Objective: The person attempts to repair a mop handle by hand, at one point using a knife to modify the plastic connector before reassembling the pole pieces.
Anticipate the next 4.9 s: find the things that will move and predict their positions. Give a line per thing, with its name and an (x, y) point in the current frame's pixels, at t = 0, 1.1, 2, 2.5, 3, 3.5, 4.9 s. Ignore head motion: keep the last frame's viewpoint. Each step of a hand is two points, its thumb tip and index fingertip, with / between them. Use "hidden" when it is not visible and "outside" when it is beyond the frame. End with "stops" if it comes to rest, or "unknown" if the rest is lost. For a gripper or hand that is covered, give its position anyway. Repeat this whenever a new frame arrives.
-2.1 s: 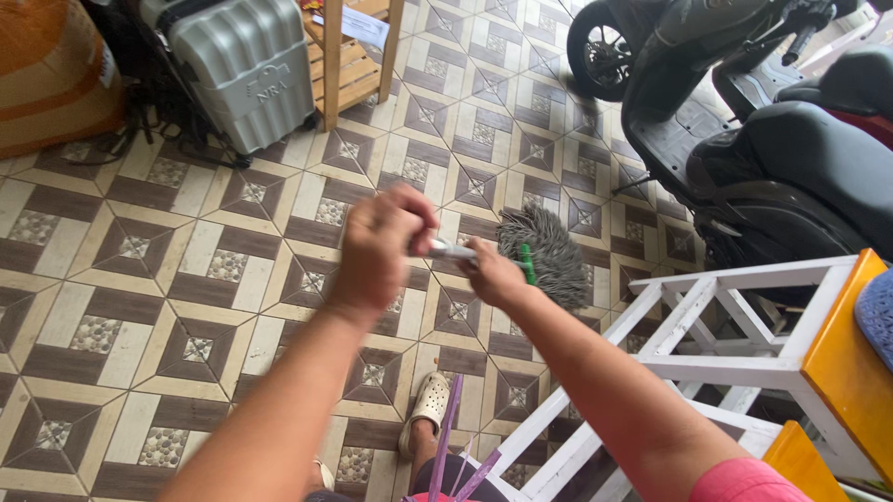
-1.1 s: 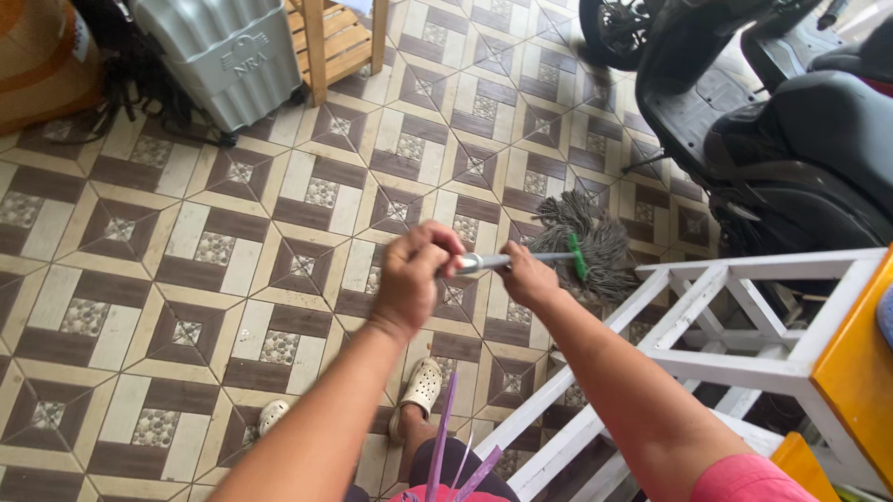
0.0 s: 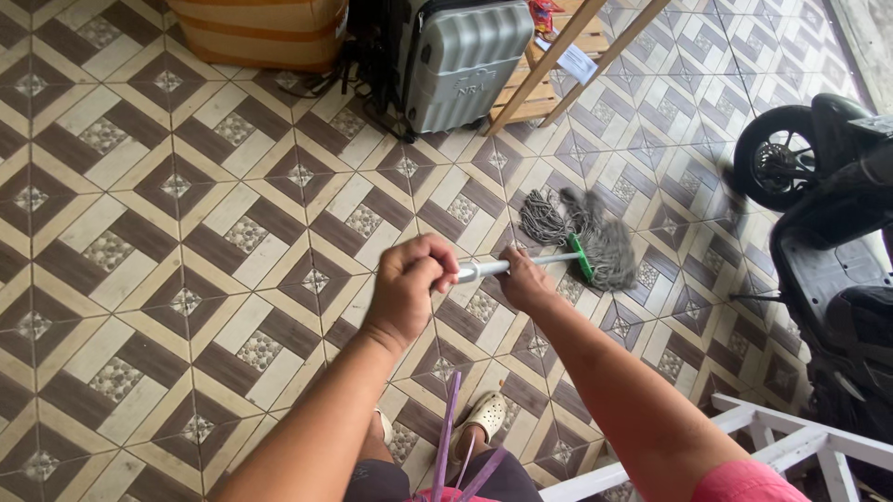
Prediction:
grey string mop with silver handle: (516, 264) (567, 293) outside outside (672, 357) (444, 162) (581, 92)
small clear water bottle with blue cap: hidden hidden outside outside outside (628, 207) (686, 105)
left hand: (433, 266)/(448, 271) (530, 173)/(536, 191) outside outside (704, 339)/(692, 331) (412, 81)/(411, 84) outside
right hand: (493, 271)/(500, 264) (534, 298)/(553, 275) outside outside outside (586, 224)/(604, 245) (654, 97)/(651, 118)

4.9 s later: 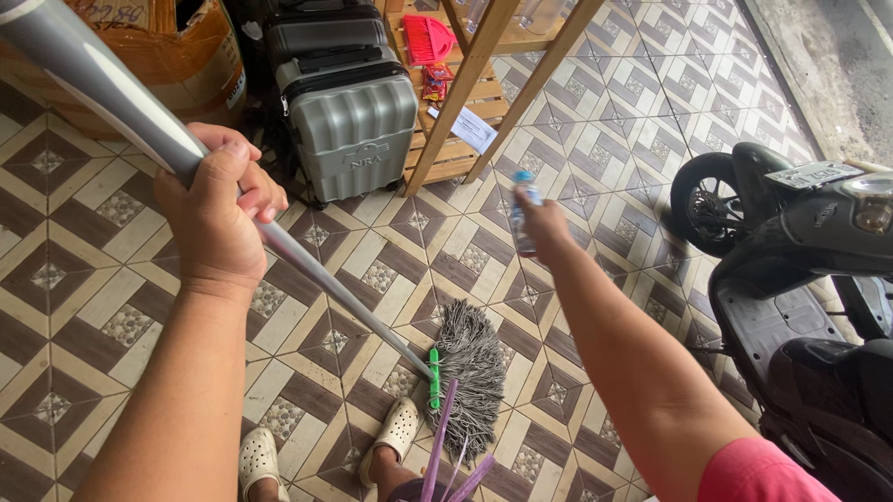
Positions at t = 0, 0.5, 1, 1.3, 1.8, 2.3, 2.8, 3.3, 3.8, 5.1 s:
grey string mop with silver handle: (307, 265) (298, 267) (259, 269) (267, 314) outside outside outside outside (244, 331) (375, 246)
small clear water bottle with blue cap: (525, 213) (538, 215) (479, 252) (494, 396) outside outside outside outside hidden hidden
left hand: (235, 144)/(241, 157) (230, 150)/(240, 163) (226, 157)/(231, 171) (264, 205)/(262, 211) outside outside outside outside outside (276, 282)/(274, 274)
right hand: (517, 188)/(523, 205) (534, 190)/(539, 206) (487, 244)/(511, 233) (508, 369)/(532, 365) outside outside outside (389, 478)/(459, 459) (321, 312)/(341, 293) (404, 256)/(409, 247)

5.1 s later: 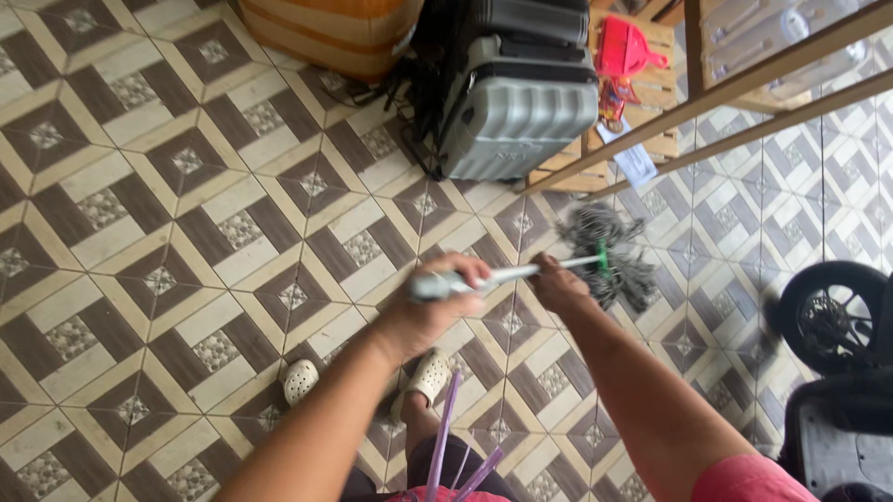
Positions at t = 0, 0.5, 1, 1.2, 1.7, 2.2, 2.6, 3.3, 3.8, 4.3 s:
grey string mop with silver handle: (530, 271) (351, 224) (510, 282) (508, 283) (406, 252) (459, 264) (402, 243) (515, 248) (558, 315) (274, 226)
left hand: (478, 304)/(475, 294) (68, 192)/(121, 245) (439, 283)/(435, 279) (453, 290)/(445, 290) (228, 208)/(230, 240) (359, 252)/(363, 269) (199, 181)/(201, 211) (450, 219)/(453, 245) (522, 306)/(516, 303) outside
right hand: (527, 273)/(533, 265) (370, 228)/(392, 198) (505, 285)/(515, 279) (507, 286)/(512, 278) (404, 255)/(420, 243) (454, 263)/(464, 254) (395, 244)/(413, 235) (495, 252)/(503, 245) (542, 316)/(551, 310) (320, 229)/(338, 222)

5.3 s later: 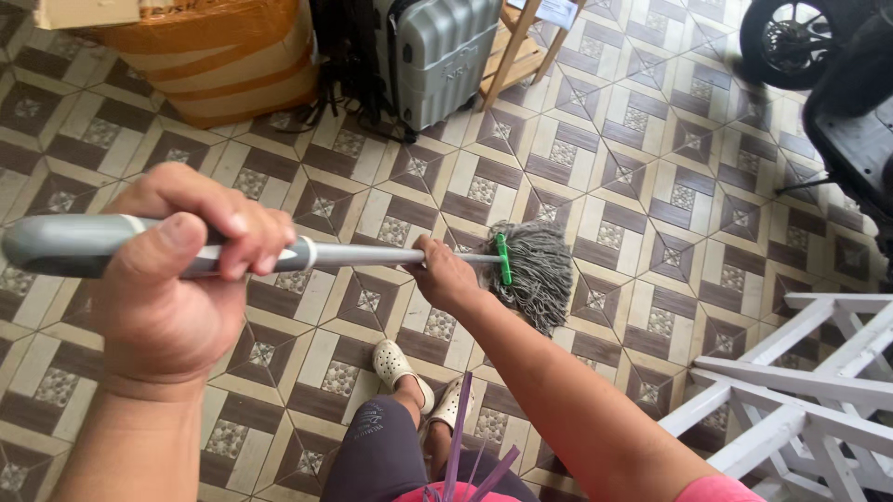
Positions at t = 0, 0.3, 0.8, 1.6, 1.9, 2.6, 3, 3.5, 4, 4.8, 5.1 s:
grey string mop with silver handle: (405, 257) (434, 281) (391, 272) (296, 320) (208, 286) (316, 449) (174, 374) outside (214, 367) outside outside
left hand: (198, 225)/(232, 243) (259, 225)/(276, 241) (217, 247)/(225, 250) (117, 220)/(120, 233) outside (143, 390)/(155, 393) outside outside outside/(19, 292) outside outside
right hand: (408, 265)/(421, 257) (429, 285)/(446, 280) (421, 276)/(429, 268) (346, 330)/(364, 327) (283, 285)/(300, 282) (357, 426)/(378, 424) (269, 344)/(284, 339) (115, 268)/(143, 262) (298, 370)/(310, 371) (25, 261)/(31, 249) (62, 241)/(72, 234)

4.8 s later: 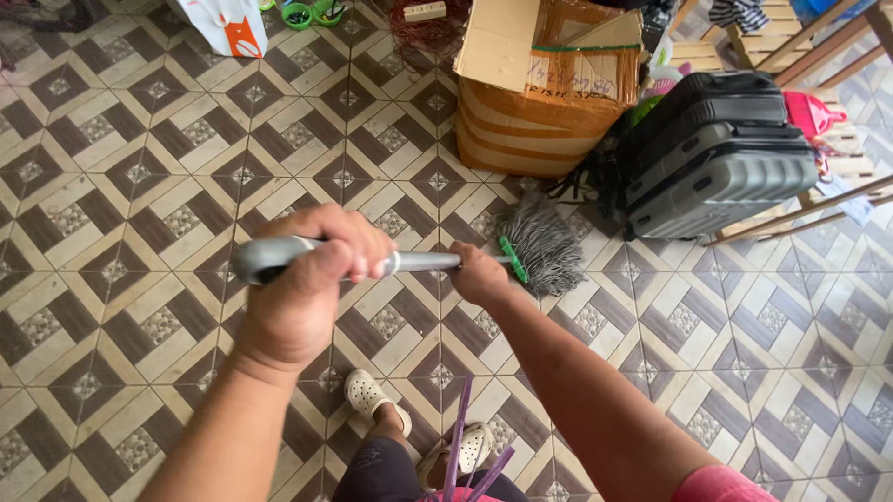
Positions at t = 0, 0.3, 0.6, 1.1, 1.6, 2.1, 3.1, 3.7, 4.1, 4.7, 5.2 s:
grey string mop with silver handle: (449, 261) (436, 248) (292, 230) (134, 229) (376, 324) (399, 396) (353, 452) (246, 322) outside (257, 491) outside
left hand: (341, 250)/(350, 275) (336, 240)/(345, 247) (71, 219)/(98, 234) outside (237, 275)/(242, 293) (265, 343)/(267, 356) (247, 367)/(247, 375) outside/(15, 185) (226, 495)/(232, 500) (68, 354)/(75, 353) outside
right hand: (450, 269)/(451, 260) (462, 258)/(463, 253) (349, 241)/(350, 231) (222, 242)/(238, 230) (418, 335)/(431, 333) (438, 396)/(444, 395) (395, 449)/(404, 451) (312, 321)/(330, 328) outside (320, 440)/(341, 444) outside

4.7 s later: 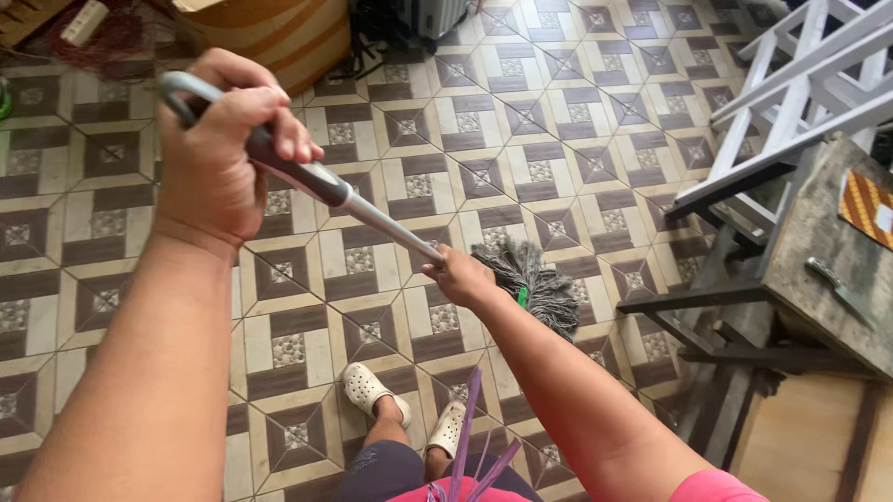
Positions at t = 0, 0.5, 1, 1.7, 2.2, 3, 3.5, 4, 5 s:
grey string mop with silver handle: (430, 254) (598, 339) (422, 205) (180, 123) (494, 269) (495, 297) (135, 142) (181, 122) (509, 376)
left hand: (270, 90)/(269, 102) (578, 242)/(573, 241) (300, 14)/(296, 71) outside (436, 170)/(422, 198) (445, 251)/(423, 280) outside outside (465, 300)/(438, 328)
right hand: (421, 267)/(434, 263) (578, 347)/(584, 338) (439, 223)/(453, 211) (252, 158)/(274, 145) (491, 280)/(506, 281) (504, 307)/(508, 302) (225, 175)/(249, 168) (259, 163)/(286, 162) (513, 379)/(524, 371)

